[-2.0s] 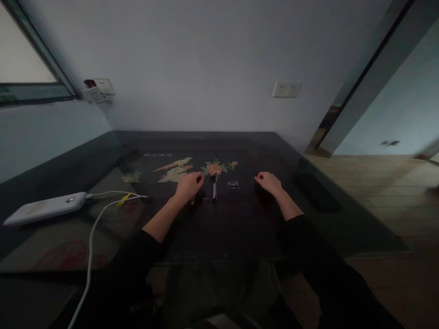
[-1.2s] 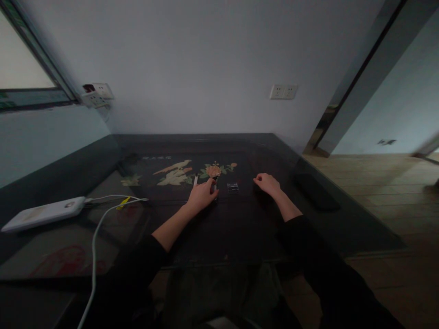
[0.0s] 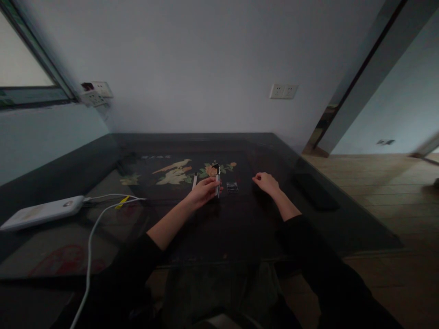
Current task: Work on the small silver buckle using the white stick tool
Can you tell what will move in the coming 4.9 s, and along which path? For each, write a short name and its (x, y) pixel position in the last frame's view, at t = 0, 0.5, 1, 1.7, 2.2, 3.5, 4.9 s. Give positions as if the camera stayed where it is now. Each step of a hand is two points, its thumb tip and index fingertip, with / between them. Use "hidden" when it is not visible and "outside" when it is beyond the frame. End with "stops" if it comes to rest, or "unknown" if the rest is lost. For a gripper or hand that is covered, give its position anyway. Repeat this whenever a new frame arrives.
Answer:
black and silver razor handle: (217, 181) (214, 178) (218, 179) (219, 177) (218, 178) (211, 172) (215, 187)
small silver buckle-like razor head: (216, 164) (221, 167) (225, 171) (226, 173) (227, 173) (232, 173) (233, 172)
left hand: (219, 182)/(219, 182) (219, 186)/(219, 172) (222, 186)/(222, 175) (217, 183)/(222, 171) (215, 183)/(222, 172) (212, 176)/(214, 172) (216, 186)/(218, 184)
right hand: (253, 179)/(255, 182) (238, 176)/(238, 178) (227, 179)/(228, 173) (229, 177)/(228, 175) (228, 179)/(228, 175) (230, 176)/(230, 173) (232, 175)/(232, 173)

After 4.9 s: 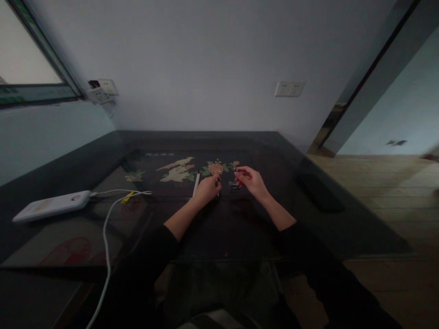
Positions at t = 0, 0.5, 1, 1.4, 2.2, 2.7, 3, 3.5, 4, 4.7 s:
small silver buckle-like razor head: (236, 171) (236, 172) (231, 175) (230, 178) (231, 184) (231, 185) (231, 187) (231, 189) (232, 180) (233, 177)
left hand: (218, 184)/(221, 182) (219, 186)/(222, 182) (226, 180)/(230, 173) (230, 183)/(232, 180) (228, 183)/(227, 179) (228, 186)/(228, 182) (229, 186)/(229, 183) (229, 187)/(230, 183) (204, 175)/(204, 173) (199, 183)/(194, 184)
right hand: (235, 173)/(235, 171) (234, 175)/(235, 172) (230, 182)/(231, 173) (228, 181)/(228, 181) (232, 181)/(229, 192) (232, 185)/(228, 190) (232, 186)/(228, 191) (231, 188)/(227, 191) (233, 181)/(230, 178) (233, 179)/(232, 176)

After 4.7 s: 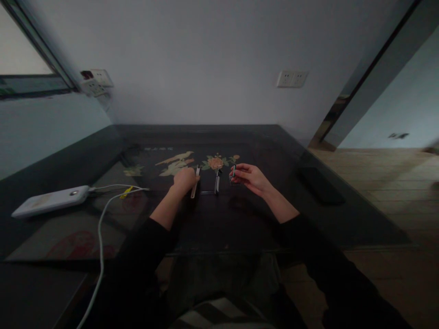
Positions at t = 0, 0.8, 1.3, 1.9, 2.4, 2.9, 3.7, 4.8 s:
small silver buckle-like razor head: (234, 171) (233, 174) (231, 173) (231, 174) (242, 164) (246, 161) stops
white stick tool: (195, 183) (227, 165) (228, 164) (230, 166) (231, 161) (236, 165) stops
left hand: (199, 177)/(194, 178) (234, 180)/(232, 166) (232, 180)/(230, 169) (232, 181)/(230, 172) (228, 170)/(233, 169) (232, 174)/(235, 175) (228, 172)/(231, 177) (232, 175)/(233, 182)
right hand: (234, 172)/(233, 170) (233, 173)/(233, 171) (231, 172)/(231, 174) (231, 173)/(233, 180) (241, 163)/(243, 170) (246, 160)/(246, 167) stops

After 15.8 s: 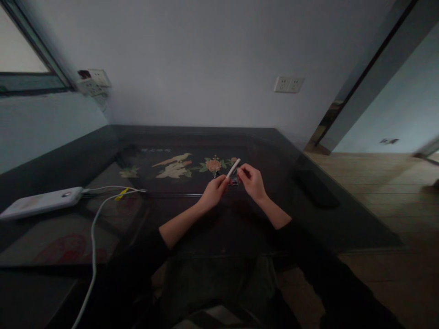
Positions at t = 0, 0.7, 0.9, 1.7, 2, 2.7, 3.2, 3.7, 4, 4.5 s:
small silver buckle-like razor head: (237, 168) (238, 168) (246, 162) (244, 163) (238, 168) (238, 168) (241, 166) (246, 162) (240, 167) (239, 168)
right hand: (237, 168)/(240, 177) (238, 168)/(241, 177) (245, 162)/(247, 171) (243, 164)/(246, 172) (237, 168)/(241, 177) (238, 167)/(241, 177) (240, 166)/(242, 175) (246, 162)/(247, 171) (239, 167)/(242, 177) (238, 168)/(241, 178)

